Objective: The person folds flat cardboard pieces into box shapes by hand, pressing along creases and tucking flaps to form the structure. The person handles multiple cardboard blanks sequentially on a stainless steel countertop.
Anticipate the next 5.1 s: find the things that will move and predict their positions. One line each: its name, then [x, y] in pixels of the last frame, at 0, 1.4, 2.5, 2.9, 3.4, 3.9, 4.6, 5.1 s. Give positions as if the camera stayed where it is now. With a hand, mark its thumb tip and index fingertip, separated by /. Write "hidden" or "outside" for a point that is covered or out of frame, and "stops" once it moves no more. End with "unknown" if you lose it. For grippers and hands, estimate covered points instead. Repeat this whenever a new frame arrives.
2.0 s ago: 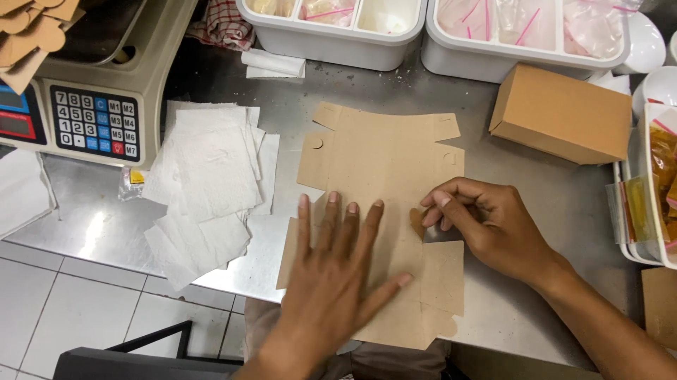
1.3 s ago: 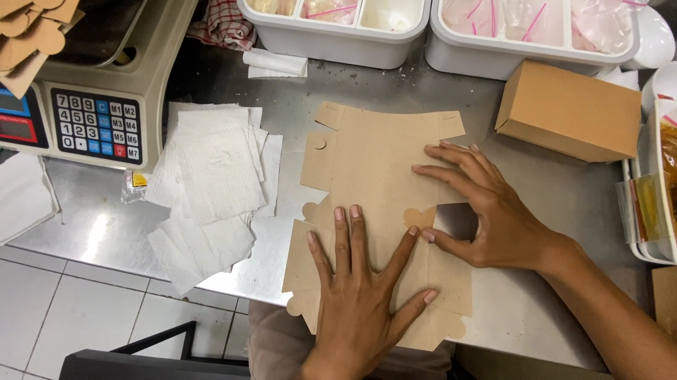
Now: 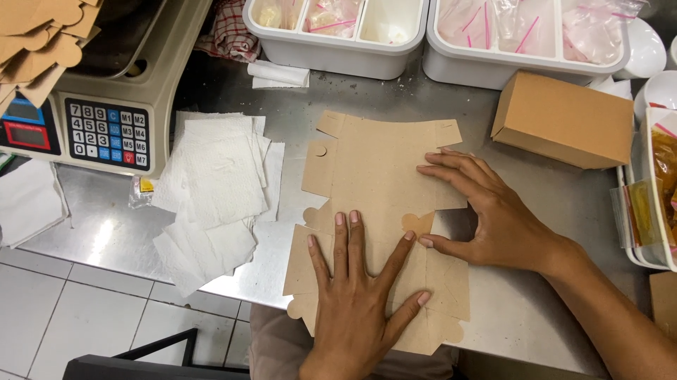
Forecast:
right hand: [421, 243]/[416, 170] [429, 229]/[417, 172] [434, 210]/[422, 172] [421, 236]/[418, 174] [430, 221]/[420, 175] [430, 222]/[417, 175] [430, 233]/[415, 176] [434, 211]/[421, 176]

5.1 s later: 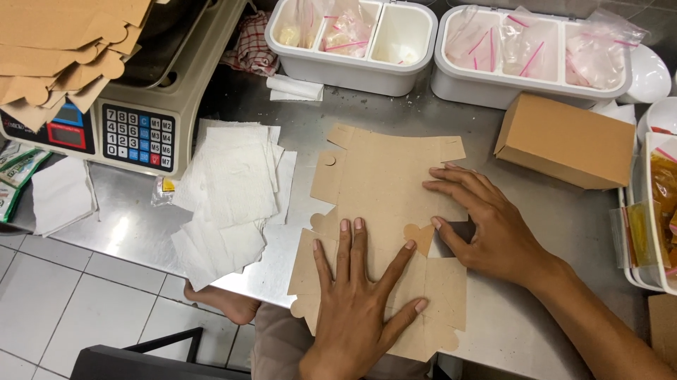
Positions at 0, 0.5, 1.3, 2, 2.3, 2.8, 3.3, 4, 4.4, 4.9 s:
flat brown cardboard box blank: [385, 240] [385, 240] [384, 239] [384, 242] [390, 245] [418, 256] [415, 242] stops
left hand: [425, 301]/[412, 239] [425, 300]/[413, 240] [426, 299]/[412, 240] [341, 262]/[306, 217] [362, 278]/[345, 235] [370, 255]/[379, 246] [370, 234]/[375, 209] [371, 235]/[372, 204] [373, 231]/[375, 198] [374, 252]/[378, 201]
right hand: [434, 222]/[423, 187] [434, 221]/[423, 187] [419, 251]/[415, 190] [433, 237]/[419, 193] [436, 236]/[412, 205] [432, 248]/[383, 241] [431, 243]/[383, 235] stops

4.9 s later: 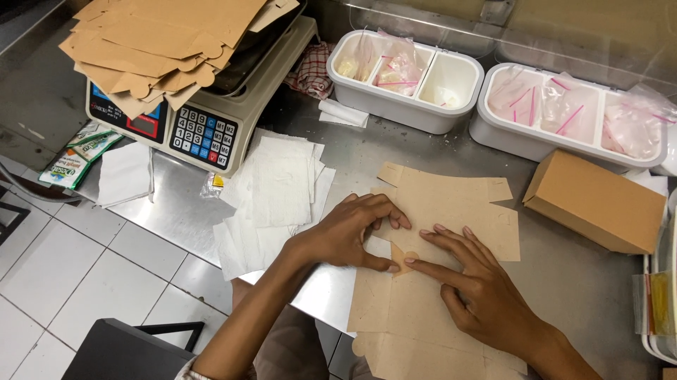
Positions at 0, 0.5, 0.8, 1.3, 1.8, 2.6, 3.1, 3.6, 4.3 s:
left hand: [396, 275]/[407, 228] [394, 247]/[406, 226] [398, 262]/[407, 228] [395, 267]/[407, 232] [394, 252]/[406, 232] [397, 255]/[406, 233] [396, 262]/[407, 231] [397, 261]/[408, 232] [390, 274]/[405, 249]
right hand: [449, 279]/[407, 260] [448, 279]/[407, 260] [450, 278]/[407, 258] [449, 278]/[407, 259] [448, 277]/[407, 259] [449, 276]/[408, 258] [451, 275]/[407, 257] [449, 275]/[408, 257] [502, 264]/[455, 240]

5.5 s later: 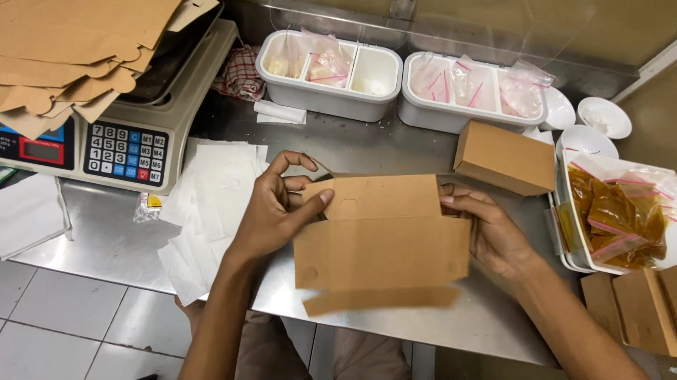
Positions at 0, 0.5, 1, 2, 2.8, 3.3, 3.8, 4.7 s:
flat brown cardboard box blank: [381, 232] [368, 226] [367, 227] [364, 235] [365, 241] stops
left hand: [327, 195]/[314, 169] [326, 188]/[306, 168] [380, 246]/[384, 212] [394, 275]/[394, 236] stops
right hand: [446, 197]/[434, 197] [413, 219]/[415, 216] [426, 218]/[416, 221] [405, 246]/[393, 198] [406, 224]/[400, 192] [406, 250]/[396, 197] [409, 236]/[399, 195] [405, 233]/[399, 197]

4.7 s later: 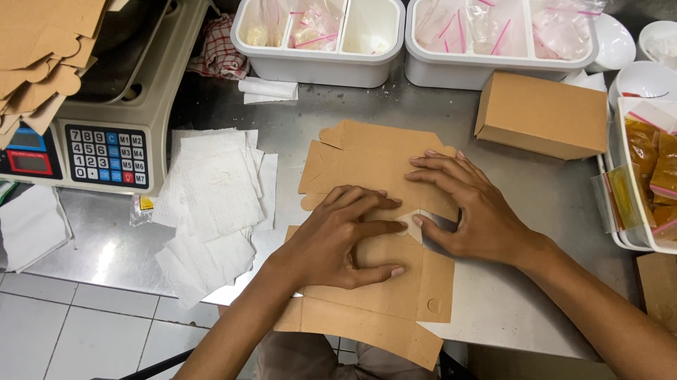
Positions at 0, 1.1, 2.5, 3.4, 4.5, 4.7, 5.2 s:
flat brown cardboard box blank: [369, 233] [368, 234] [374, 233] [416, 246] stops
left hand: [402, 274]/[405, 230] [401, 275]/[405, 230] [316, 179]/[299, 215] [371, 256]/[372, 254] [366, 255]/[376, 219] [362, 248]/[375, 220] [366, 237]/[375, 215]
right hand: [417, 220]/[406, 179] [416, 215]/[406, 179] [430, 219]/[405, 189] [408, 238]/[381, 232] [405, 257]/[373, 249] stops

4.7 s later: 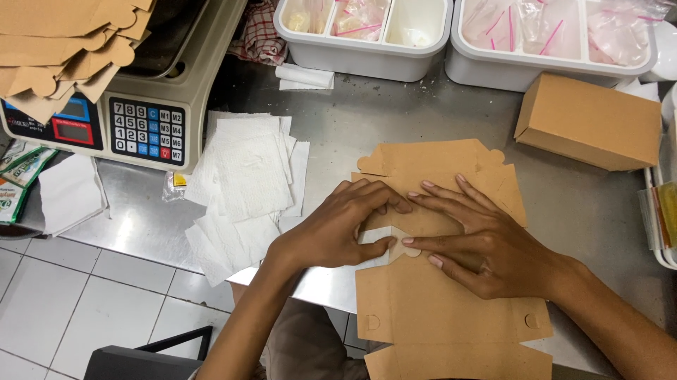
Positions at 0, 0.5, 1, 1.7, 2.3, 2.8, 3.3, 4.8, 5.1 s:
left hand: [391, 243]/[407, 216] [395, 233]/[407, 212] [396, 257]/[415, 215] [396, 227]/[405, 212] [399, 249]/[413, 215] [398, 251]/[412, 217] [397, 233]/[409, 216] [397, 238]/[412, 220] [396, 229]/[410, 220]

